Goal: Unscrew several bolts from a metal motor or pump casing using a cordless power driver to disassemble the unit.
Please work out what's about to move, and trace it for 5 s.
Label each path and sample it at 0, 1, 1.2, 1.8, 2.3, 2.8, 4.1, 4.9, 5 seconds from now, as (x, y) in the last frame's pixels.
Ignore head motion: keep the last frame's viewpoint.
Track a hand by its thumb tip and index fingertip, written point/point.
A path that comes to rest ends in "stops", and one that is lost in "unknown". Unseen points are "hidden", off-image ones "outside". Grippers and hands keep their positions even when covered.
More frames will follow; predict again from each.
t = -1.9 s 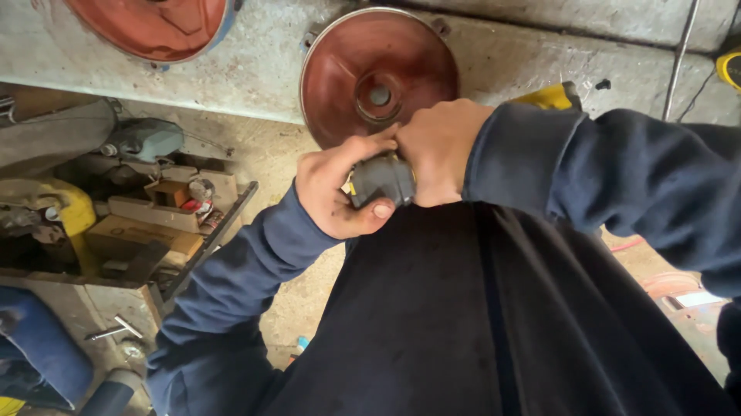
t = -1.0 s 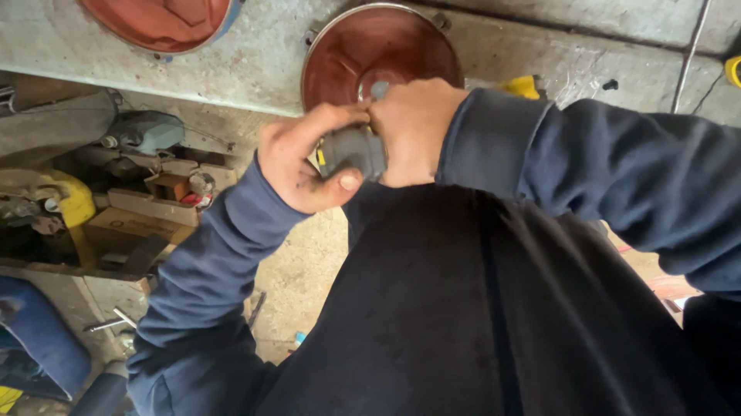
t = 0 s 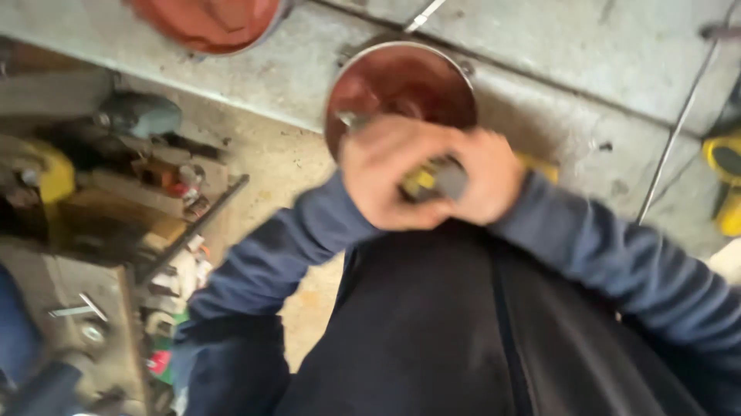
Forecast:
yellow and black cordless drill: (438, 179) (419, 243) (420, 245) (417, 235) (420, 231) (420, 215) (423, 197) (432, 177) (433, 175)
left hand: (449, 205)/(450, 137) (439, 303)/(418, 239) (441, 299)/(420, 236) (437, 289)/(425, 222) (443, 282)/(426, 213) (442, 270)/(431, 197) (440, 256)/(437, 178) (451, 236)/(451, 162) (452, 232)/(454, 159)
right hand: (427, 195)/(424, 147) (446, 250)/(415, 192) (447, 252)/(411, 191) (433, 234)/(407, 183) (435, 236)/(410, 180) (436, 220)/(412, 167) (435, 189)/(418, 133) (439, 183)/(432, 120) (444, 179)/(438, 117)

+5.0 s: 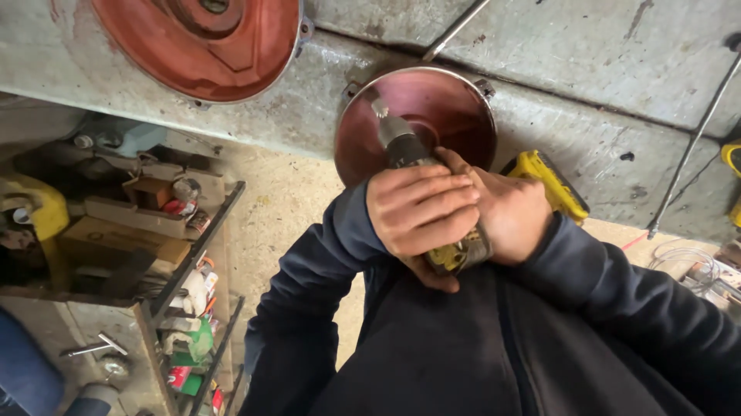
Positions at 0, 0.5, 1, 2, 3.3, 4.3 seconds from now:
yellow and black cordless drill: (443, 216) (441, 218) (446, 212) (450, 207) (488, 195) (516, 243)
left hand: (466, 282)/(468, 208) (464, 284)/(462, 208) (469, 276)/(471, 202) (472, 274)/(474, 198) (502, 231)/(484, 154) (537, 310)/(535, 239)
right hand: (453, 212)/(447, 151) (449, 217)/(440, 153) (458, 200)/(452, 145) (460, 212)/(459, 163) (501, 214)/(506, 173) (524, 254)/(524, 225)

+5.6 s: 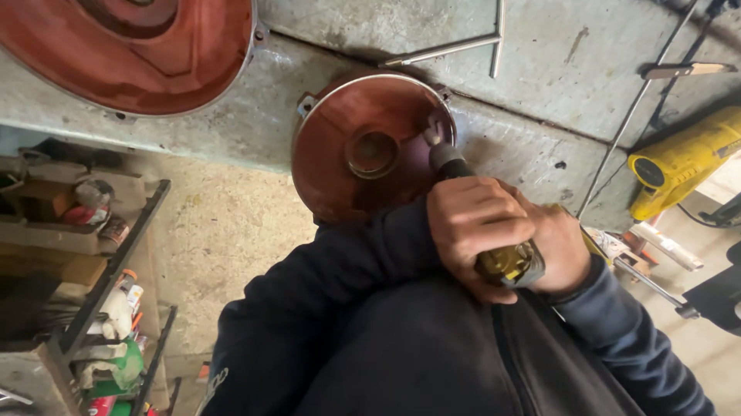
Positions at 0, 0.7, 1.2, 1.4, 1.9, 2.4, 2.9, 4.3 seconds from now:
yellow and black cordless drill: (496, 231) (479, 221) (489, 225) (480, 215) (477, 222) (464, 205) (471, 217) (424, 209)
small round red metal casing cover: (373, 149) (373, 149) (373, 149) (373, 149) (373, 149) (422, 137) (389, 134) (396, 142)
left hand: (521, 299)/(524, 230) (504, 294)/(510, 219) (511, 295)/(521, 217) (510, 286)/(515, 205) (507, 288)/(509, 211) (499, 276)/(500, 198) (501, 285)/(502, 207) (451, 270)/(440, 198)
right hand: (492, 245)/(488, 201) (483, 227)/(490, 165) (483, 238)/(489, 177) (475, 225)/(484, 170) (482, 229)/(479, 172) (462, 213)/(462, 152) (475, 223)/(466, 159) (436, 201)/(409, 138)

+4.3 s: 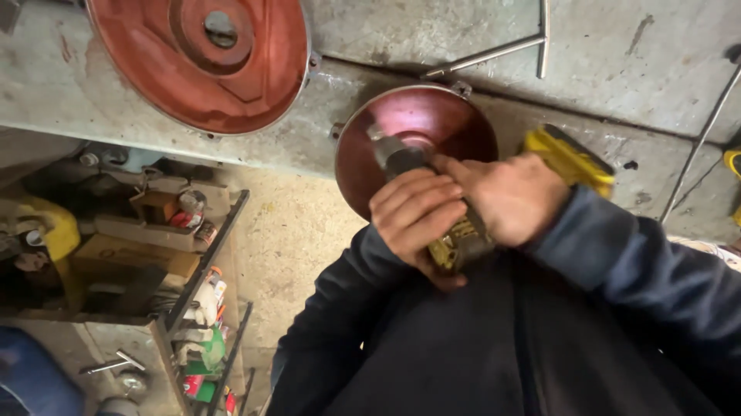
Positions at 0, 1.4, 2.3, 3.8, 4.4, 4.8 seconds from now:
yellow and black cordless drill: (447, 217) (420, 226) (413, 232) (390, 217) (488, 183) (477, 183)
small round red metal casing cover: (415, 156) (414, 129) (390, 121) (412, 123) (407, 121) (403, 113)
left hand: (472, 276)/(458, 207) (443, 271)/(434, 220) (427, 297)/(420, 224) (407, 279)/(401, 209) (495, 260)/(517, 184) (487, 270)/(505, 184)
right hand: (461, 208)/(434, 148) (446, 225)/(419, 170) (450, 233)/(416, 176) (415, 214)/(397, 156) (504, 184)/(512, 132) (497, 181)/(497, 118)

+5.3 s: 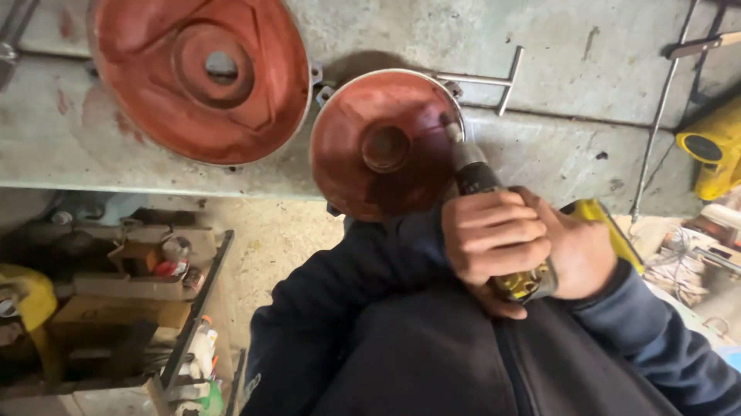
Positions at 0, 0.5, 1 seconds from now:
yellow and black cordless drill: (507, 243) (521, 250) (519, 242)
left hand: (531, 315)/(544, 242) (537, 327)/(554, 262) (534, 324)/(552, 255)
right hand: (511, 246)/(512, 192) (525, 256)/(532, 206) (523, 251)/(527, 200)

